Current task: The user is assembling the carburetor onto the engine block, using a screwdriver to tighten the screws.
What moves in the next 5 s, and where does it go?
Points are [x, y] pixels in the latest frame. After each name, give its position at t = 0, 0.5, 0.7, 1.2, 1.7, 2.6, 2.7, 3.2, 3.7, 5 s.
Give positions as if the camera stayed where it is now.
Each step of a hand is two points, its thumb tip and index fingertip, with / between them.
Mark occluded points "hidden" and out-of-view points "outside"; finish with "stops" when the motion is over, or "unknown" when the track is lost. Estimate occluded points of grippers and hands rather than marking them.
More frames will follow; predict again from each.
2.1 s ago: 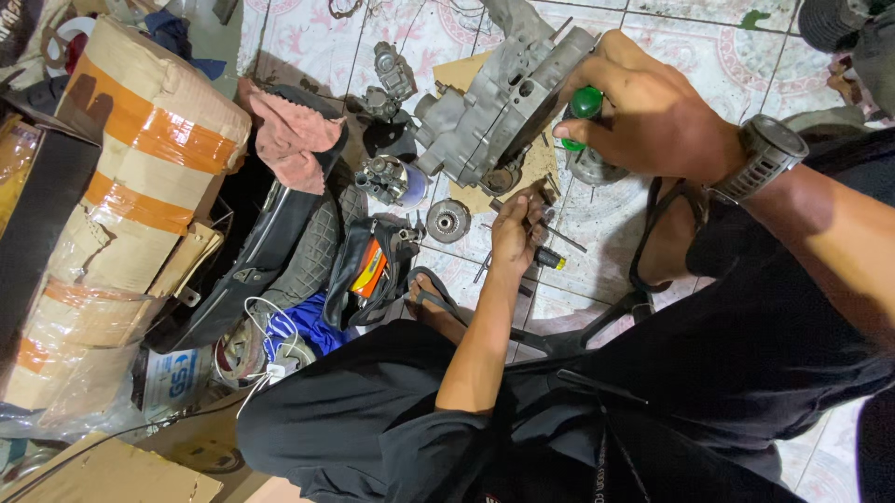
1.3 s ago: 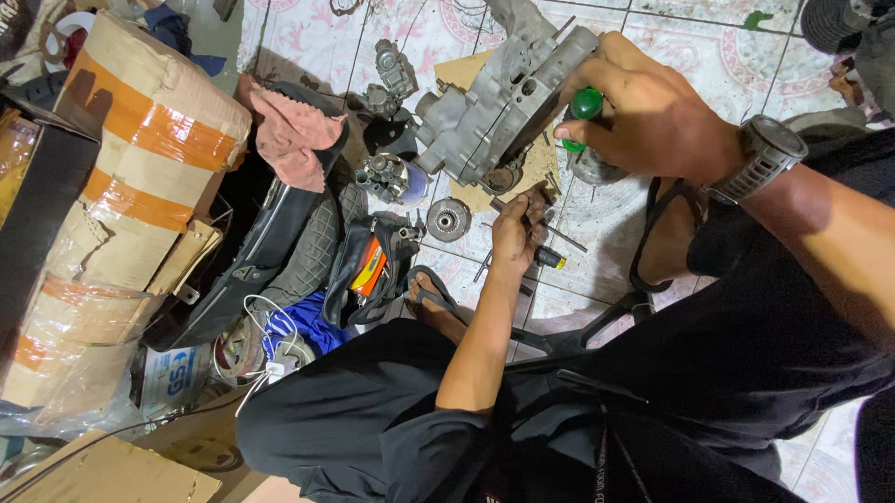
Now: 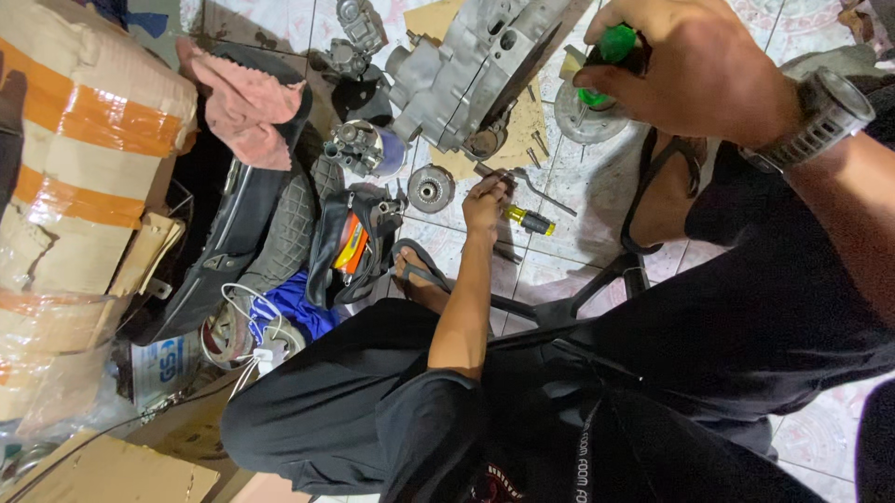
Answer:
green-handled screwdriver: [606, 67] [623, 12] [616, 11] [574, 80] [534, 182] [587, 201] [578, 198] stops
grey metal carburetor: [355, 147] [355, 147] [355, 147] [355, 147] [355, 147] [355, 147] [355, 147] [358, 147] [359, 146] [434, 121]
left hand: [502, 186]/[498, 179] [517, 174]/[517, 176] [528, 158]/[523, 169] [493, 181]/[494, 197] [479, 207]/[483, 193] [405, 182]/[386, 186] [387, 175]/[358, 182] [374, 161]/[337, 149] [369, 153]/[333, 142] [464, 141]/[382, 108]
right hand: [588, 78]/[601, 44] [609, 58]/[630, 13] [607, 55]/[627, 14] [573, 88]/[587, 62] [533, 181]/[542, 166] [553, 154]/[565, 158] [543, 156]/[563, 165] [559, 158]/[569, 155] [563, 167]/[558, 150] [473, 145]/[482, 97]

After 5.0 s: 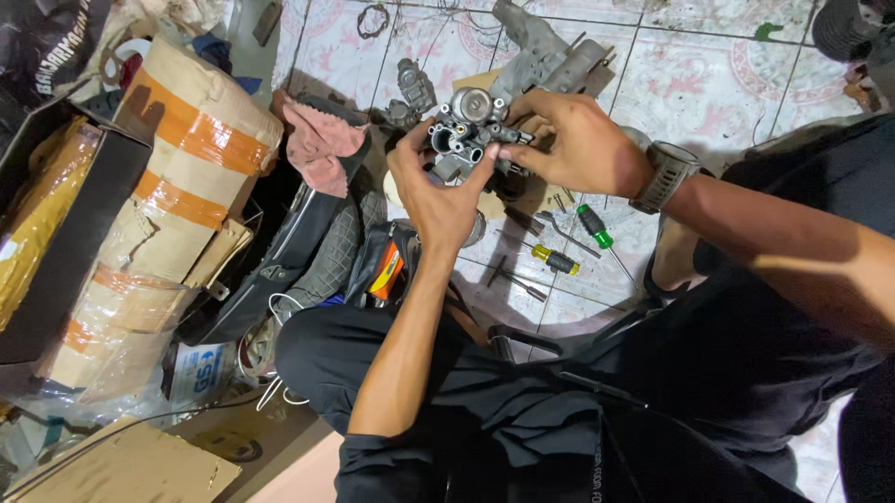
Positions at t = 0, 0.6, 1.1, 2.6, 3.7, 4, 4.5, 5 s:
grey metal carburetor: [468, 133] [481, 129] [477, 150] [472, 142] [521, 52] [475, 49] [451, 71] [452, 80]
left hand: [490, 149]/[430, 122] [496, 163]/[444, 132] [504, 181]/[470, 110] [501, 163]/[453, 114] [540, 72]/[500, 35] [494, 57]/[457, 57] [470, 77]/[430, 89] [469, 90]/[446, 98]
right hand: [498, 153]/[507, 120] [514, 128]/[525, 115] [519, 150]/[517, 132] [524, 144]/[502, 114] [557, 27]/[539, 19] [529, 53]/[543, 35] [539, 69]/[553, 59] unknown

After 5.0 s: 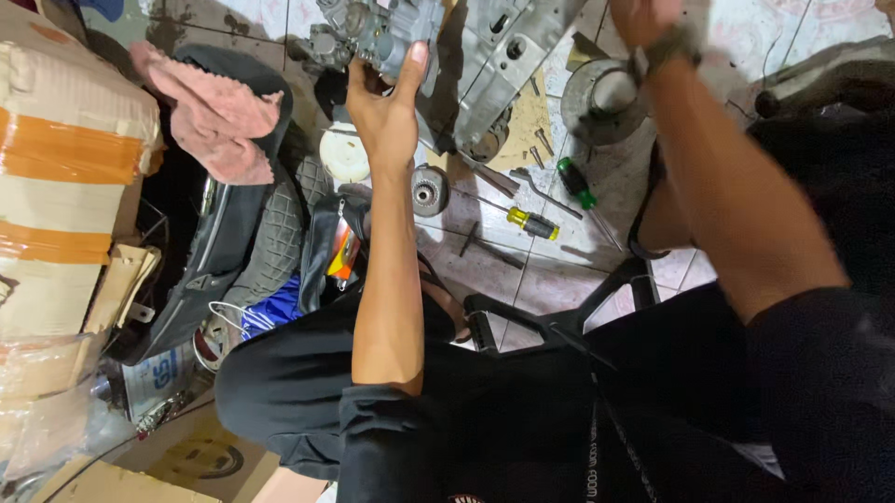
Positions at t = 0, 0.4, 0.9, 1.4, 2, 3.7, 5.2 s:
grey metal carburetor: [389, 28] [420, 32] [448, 30] [461, 48] [493, 60] outside outside
left hand: [417, 46]/[383, 48] [444, 48]/[382, 39] [477, 58]/[410, 17] [491, 72]/[416, 19] [528, 108]/[458, 31] outside outside

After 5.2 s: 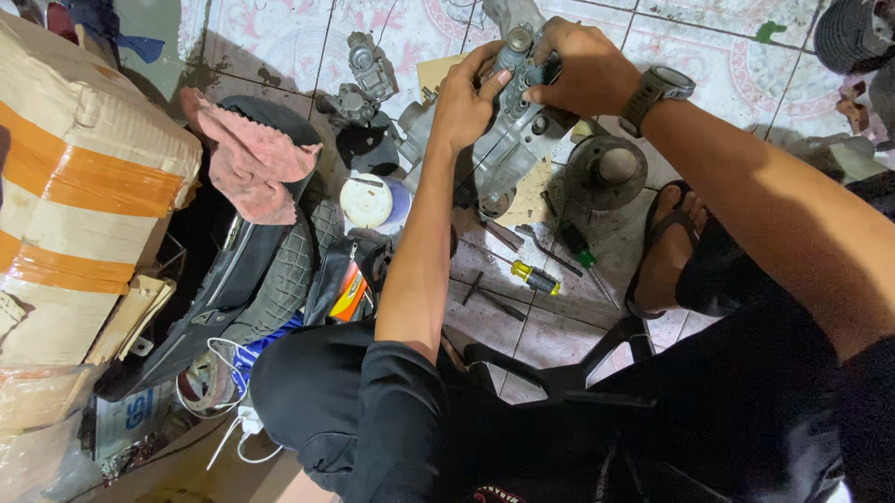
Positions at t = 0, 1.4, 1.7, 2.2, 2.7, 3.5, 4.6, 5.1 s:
metal T-handle socket wrench: [494, 300] [494, 300] [494, 300] [494, 300] [494, 300] [522, 253] [556, 45] [557, 55]
left hand: [509, 74]/[508, 45] [529, 111]/[523, 103] [524, 110]/[523, 103] [521, 112]/[521, 104] [520, 109]/[518, 103] [506, 101]/[498, 84] [493, 91]/[496, 55] [493, 95]/[509, 50]
right hand: [529, 95]/[541, 60] [531, 90]/[539, 56] [530, 87]/[542, 60] [613, 110]/[613, 109] [505, 299]/[508, 306] [533, 267]/[526, 254] [542, 73]/[539, 79] [543, 80]/[538, 73]

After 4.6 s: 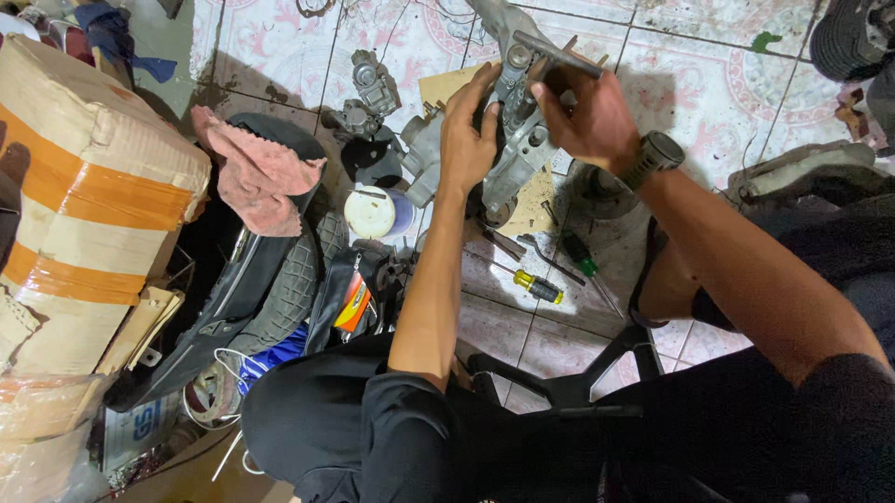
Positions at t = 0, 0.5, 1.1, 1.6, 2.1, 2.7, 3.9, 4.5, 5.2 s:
left hand: [493, 104]/[496, 69] [494, 107]/[509, 64] [499, 94]/[524, 62] stops
right hand: [540, 85]/[538, 92] [541, 92]/[537, 85] [536, 91]/[538, 86] [528, 93]/[533, 85] [531, 94]/[531, 84] [522, 98]/[527, 91] [526, 104]/[526, 88] stops

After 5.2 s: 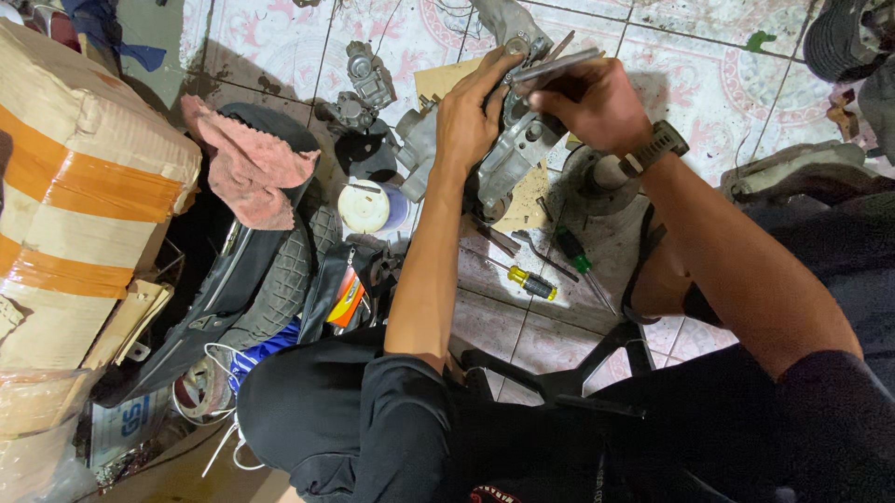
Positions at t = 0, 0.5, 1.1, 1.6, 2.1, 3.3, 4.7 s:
left hand: [500, 90]/[516, 55] [499, 88]/[518, 57] [499, 88]/[518, 54] [501, 90]/[495, 46] [496, 96]/[498, 52] stops

